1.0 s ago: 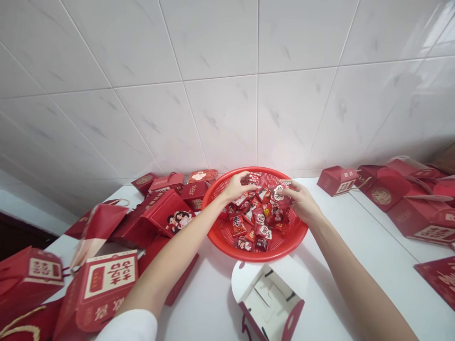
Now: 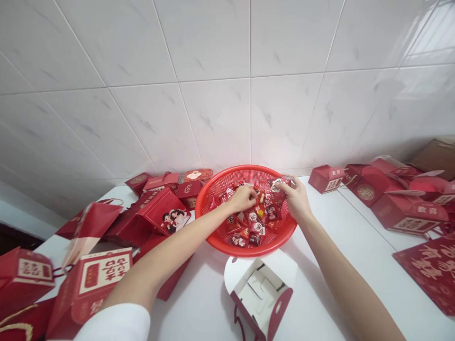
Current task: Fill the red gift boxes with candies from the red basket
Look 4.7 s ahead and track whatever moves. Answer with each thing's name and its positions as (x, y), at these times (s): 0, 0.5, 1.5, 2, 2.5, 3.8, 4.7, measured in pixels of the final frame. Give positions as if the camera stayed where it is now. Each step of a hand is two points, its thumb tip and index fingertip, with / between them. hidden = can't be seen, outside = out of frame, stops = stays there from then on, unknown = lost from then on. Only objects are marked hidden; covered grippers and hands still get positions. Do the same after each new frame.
red and white candy packets: (280, 185) (281, 183) (280, 183) (274, 198) (263, 291) (252, 304) (252, 304)
large red snack packet with bride and groom picture: hidden hidden hidden (226, 209) (225, 208) (265, 196) (275, 184)
left hand: (254, 200)/(256, 202) (245, 186)/(250, 186) (250, 217)/(248, 215) (234, 180)/(237, 183) (228, 195)/(222, 197) (254, 176)/(260, 174) (237, 197)/(227, 196)
right hand: (275, 182)/(280, 176) (277, 181)/(283, 175) (277, 182)/(279, 172) (274, 204)/(267, 182) (259, 285)/(238, 266) (264, 202)/(260, 183) (276, 193)/(276, 178)

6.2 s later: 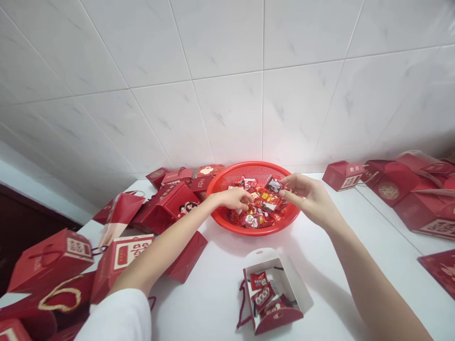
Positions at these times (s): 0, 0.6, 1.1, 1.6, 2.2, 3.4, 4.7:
large red snack packet with bride and groom picture: (266, 201) (266, 201) (260, 188) (283, 190) hidden hidden (233, 189)
small dark red candy packet: (274, 186) (284, 184) (295, 180) (318, 173) (360, 202) (344, 202) (311, 202)
left hand: (246, 208)/(252, 206) (242, 206)/(250, 193) (254, 188)/(253, 170) (278, 198)/(253, 157) (319, 248)/(282, 176) (314, 261)/(281, 192) (236, 193)/(224, 163)
right hand: (277, 190)/(279, 187) (285, 187)/(282, 183) (298, 181)/(293, 170) (322, 181)/(315, 165) (357, 214)/(326, 191) (365, 225)/(340, 194) (316, 212)/(306, 186)

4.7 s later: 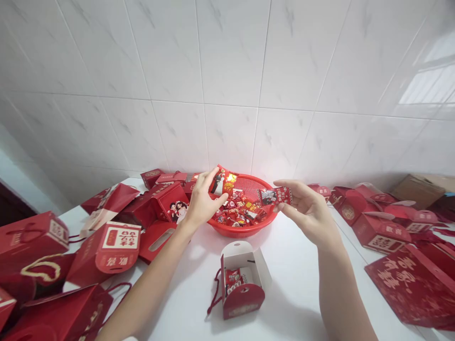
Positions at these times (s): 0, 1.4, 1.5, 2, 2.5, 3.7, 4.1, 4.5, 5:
small dark red candy packet: (275, 197) (263, 195) (263, 195) (268, 195) (270, 194) (280, 180) (276, 182) (257, 190) (258, 196)
left hand: (225, 193)/(220, 168) (260, 205)/(260, 213) (261, 206)/(261, 215) (262, 208)/(270, 212) (265, 214)/(267, 215) (235, 210)/(235, 205) (234, 211)/(236, 206) (244, 214)/(248, 208) (254, 206)/(249, 203)
right hand: (277, 204)/(273, 186) (267, 196)/(254, 191) (268, 196)/(255, 192) (268, 209)/(254, 190) (272, 204)/(260, 190) (280, 182)/(277, 176) (276, 185)/(273, 179) (257, 194)/(256, 190) (255, 205)/(256, 200)

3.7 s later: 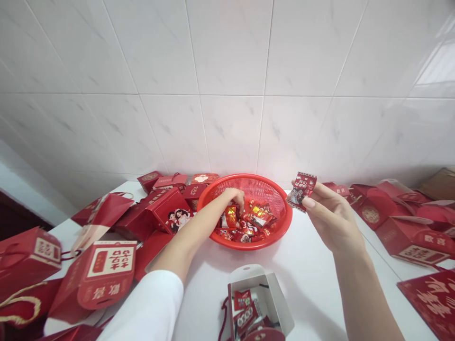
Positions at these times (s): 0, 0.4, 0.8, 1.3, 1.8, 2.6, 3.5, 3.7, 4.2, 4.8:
red plastic mesh basket: (245, 212) (239, 212) (243, 216) (248, 221) (257, 231) (248, 233) (253, 224) (254, 223) (249, 213) (246, 196)
small dark red candy packet: (301, 191) (296, 194) (268, 200) (268, 203) (276, 214) (275, 216) (277, 213) (279, 211) (270, 201) hidden
left hand: (241, 215)/(241, 210) (240, 217)/(243, 211) (252, 221)/(256, 213) (262, 212)/(257, 208) (252, 209)/(252, 201) (249, 225)/(241, 198) (249, 220)/(249, 205) (249, 218)/(250, 206) (245, 215)/(245, 207) (240, 198)/(241, 192)
right hand: (303, 196)/(296, 185) (297, 200)/(291, 189) (269, 206)/(267, 198) (265, 215)/(265, 207) (274, 227)/(274, 217) (270, 226)/(271, 216) (273, 225)/(275, 214) (273, 224)/(274, 214) (265, 214)/(264, 205) (257, 196)/(256, 188)

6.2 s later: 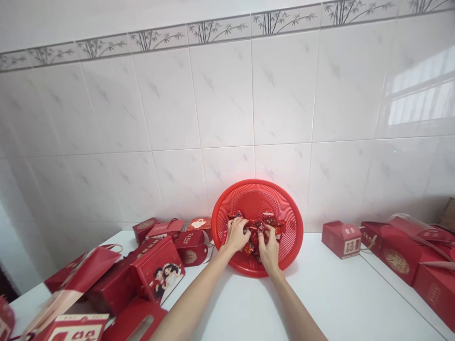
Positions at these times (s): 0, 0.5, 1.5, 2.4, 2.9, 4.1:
red plastic mesh basket: (257, 228) (256, 225) (251, 237) (252, 265) (252, 266) (247, 265)
left hand: (247, 230)/(251, 224) (247, 241)/(251, 238) (256, 284)/(260, 287) (284, 302)/(287, 276) (256, 264)/(262, 255) (255, 242)/(255, 238)
right hand: (261, 232)/(261, 226) (263, 244)/(259, 241) (264, 249)/(260, 239) (290, 239)/(288, 234) (290, 246)/(286, 239) (276, 253)/(273, 240)

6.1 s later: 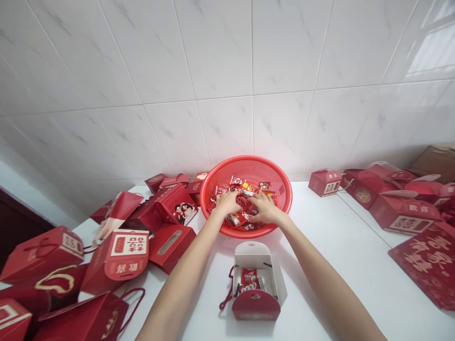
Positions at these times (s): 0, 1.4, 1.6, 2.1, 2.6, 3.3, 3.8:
red plastic mesh basket: (246, 197) (245, 191) (249, 190) stops
left hand: (240, 210)/(241, 195) (247, 188)/(247, 184) (251, 209)/(251, 203) (251, 210)/(253, 204) (250, 198)/(247, 190) (250, 192)/(249, 188) (243, 204)/(249, 191)
right hand: (251, 221)/(246, 198) (250, 192)/(253, 199) (256, 188)/(258, 193) (257, 188)/(256, 183) (254, 188)/(255, 183) (253, 190)/(256, 188) (261, 194)/(257, 188)

